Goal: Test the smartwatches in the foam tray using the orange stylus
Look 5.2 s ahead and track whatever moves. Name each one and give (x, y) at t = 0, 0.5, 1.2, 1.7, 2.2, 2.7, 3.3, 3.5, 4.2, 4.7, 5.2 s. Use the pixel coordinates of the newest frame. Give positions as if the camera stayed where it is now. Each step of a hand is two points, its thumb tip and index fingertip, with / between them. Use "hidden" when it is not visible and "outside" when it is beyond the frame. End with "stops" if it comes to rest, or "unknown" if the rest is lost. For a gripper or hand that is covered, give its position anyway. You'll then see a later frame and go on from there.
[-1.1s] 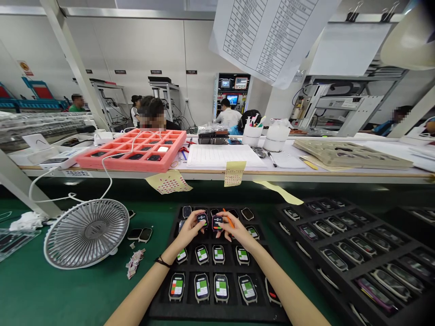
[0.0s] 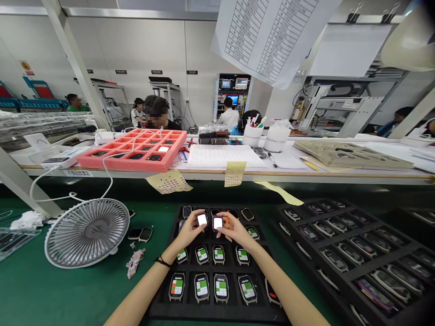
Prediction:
left hand: (207, 224)/(204, 212) (205, 218)/(207, 218) (203, 218)/(206, 215) (202, 216)/(206, 216) (206, 223)/(204, 210) (204, 217)/(206, 217) (208, 225)/(205, 214) (206, 221)/(204, 218) (206, 223)/(204, 209) (204, 217)/(203, 212) (202, 216)/(203, 214)
right hand: (217, 228)/(217, 216) (221, 219)/(220, 219) (221, 220)/(219, 216) (222, 217)/(220, 217) (219, 224)/(219, 213) (223, 217)/(222, 217) (217, 228)/(219, 216) (218, 224)/(221, 217) (218, 224)/(221, 215) (217, 227)/(220, 216) (218, 224)/(220, 216)

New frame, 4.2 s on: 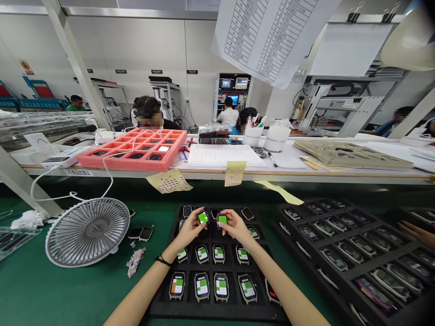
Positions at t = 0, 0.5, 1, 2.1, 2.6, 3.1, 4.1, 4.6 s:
dark purple smartwatch: (203, 217) (199, 219) (199, 221) (201, 219) (203, 220) (207, 230) (206, 233) (208, 229)
purple smartwatch: (222, 220) (220, 221) (221, 222) (220, 222) (219, 222) (213, 225) stops
left hand: (207, 223)/(204, 209) (204, 217)/(203, 211) (203, 215)/(204, 213) (205, 218)/(204, 212) (209, 228)/(206, 211) (209, 234)/(214, 221) (212, 237)/(216, 223) (213, 234)/(213, 219)
right hand: (218, 223)/(221, 215) (217, 227)/(220, 216) (218, 223)/(220, 216) (221, 218)/(219, 215) (220, 218)/(218, 216) (213, 228)/(211, 218) (213, 235)/(209, 222) (233, 211)/(224, 208)

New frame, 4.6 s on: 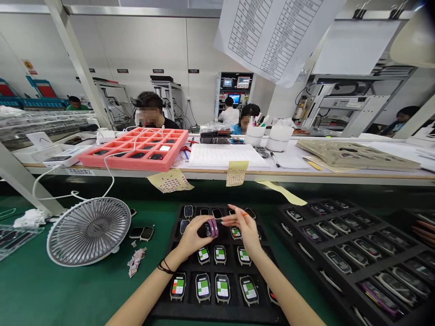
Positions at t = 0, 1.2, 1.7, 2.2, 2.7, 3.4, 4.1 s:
orange stylus: hidden (237, 228) (238, 227) (237, 227) (240, 225) (240, 225) (243, 221)
right hand: (235, 212)/(225, 208) (238, 224)/(227, 234) (232, 222)/(222, 230) (232, 221)/(222, 230) (237, 220)/(226, 229) (235, 219)/(225, 229) (241, 215)/(231, 221)

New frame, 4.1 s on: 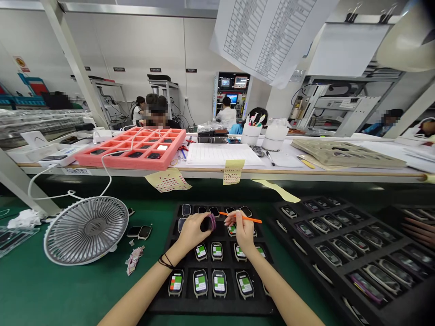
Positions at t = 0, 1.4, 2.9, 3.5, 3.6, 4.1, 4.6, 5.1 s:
orange stylus: (240, 217) (253, 225) hidden (234, 214) stops
silver smartwatch: (232, 230) (232, 230) (204, 214) (205, 219) (206, 220) (206, 219) stops
silver smartwatch: hidden (248, 229) (222, 213) (222, 216) stops
left hand: (209, 228)/(212, 214) (203, 232)/(206, 215) (209, 216)/(203, 208) (206, 216)/(206, 213) (207, 217)/(206, 213) (206, 216)/(207, 213) (205, 216)/(207, 212) (206, 217)/(205, 210)
right hand: (238, 212)/(228, 218) (247, 218)/(243, 221) (224, 207)/(220, 207) (224, 215)/(221, 210) stops

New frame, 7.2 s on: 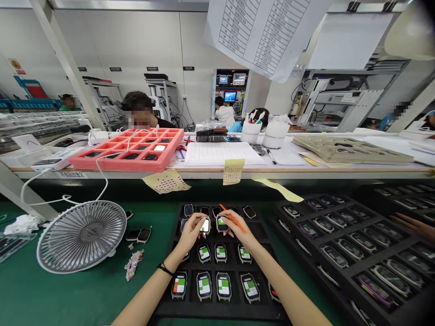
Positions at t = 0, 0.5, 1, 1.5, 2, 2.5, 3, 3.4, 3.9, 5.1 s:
orange stylus: (232, 218) (233, 218) (230, 219) (234, 218) (232, 219) (233, 219) (231, 218) (232, 218) (232, 218) (229, 230)
silver smartwatch: (205, 225) (205, 221) (204, 224) (207, 224) (206, 222) (205, 225) (206, 220) (205, 218) (209, 223) (208, 235)
silver smartwatch: (222, 224) (221, 223) (217, 223) (224, 223) (221, 219) (225, 224) (219, 218) (220, 218) (222, 220) (215, 230)
left hand: (205, 219)/(206, 218) (210, 224)/(206, 214) (209, 222)/(206, 218) (207, 220)/(208, 216) (205, 219)/(207, 215) (210, 223)/(207, 220) (210, 223)/(207, 214) (209, 223)/(205, 212) (212, 230)/(208, 216) (213, 239)/(217, 222)
right hand: (222, 217)/(219, 216) (221, 220)/(220, 216) (219, 225)/(217, 216) (222, 216)/(221, 217) (219, 224)/(219, 215) (220, 219)/(222, 218) (220, 224)/(218, 212) (221, 221)/(219, 211) (222, 217)/(219, 214) (216, 235)/(210, 222)

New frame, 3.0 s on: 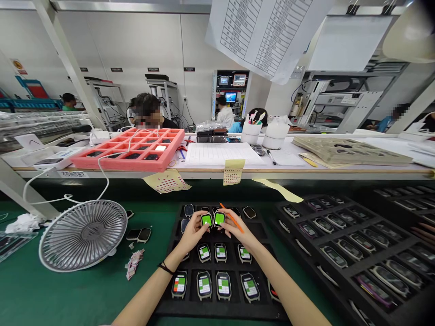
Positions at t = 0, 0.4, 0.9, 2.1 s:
orange stylus: (231, 217) (232, 217) (233, 217) (230, 230)
silver smartwatch: (207, 220) (205, 217) (209, 223) (208, 234)
silver smartwatch: (219, 218) (220, 217) (222, 220) (215, 230)
left hand: (210, 223)/(207, 214) (209, 223)/(205, 211) (212, 230)/(209, 216) (213, 238)/(218, 222)
right hand: (220, 223)/(219, 212) (222, 221)/(220, 211) (222, 217)/(219, 213) (216, 234)/(211, 222)

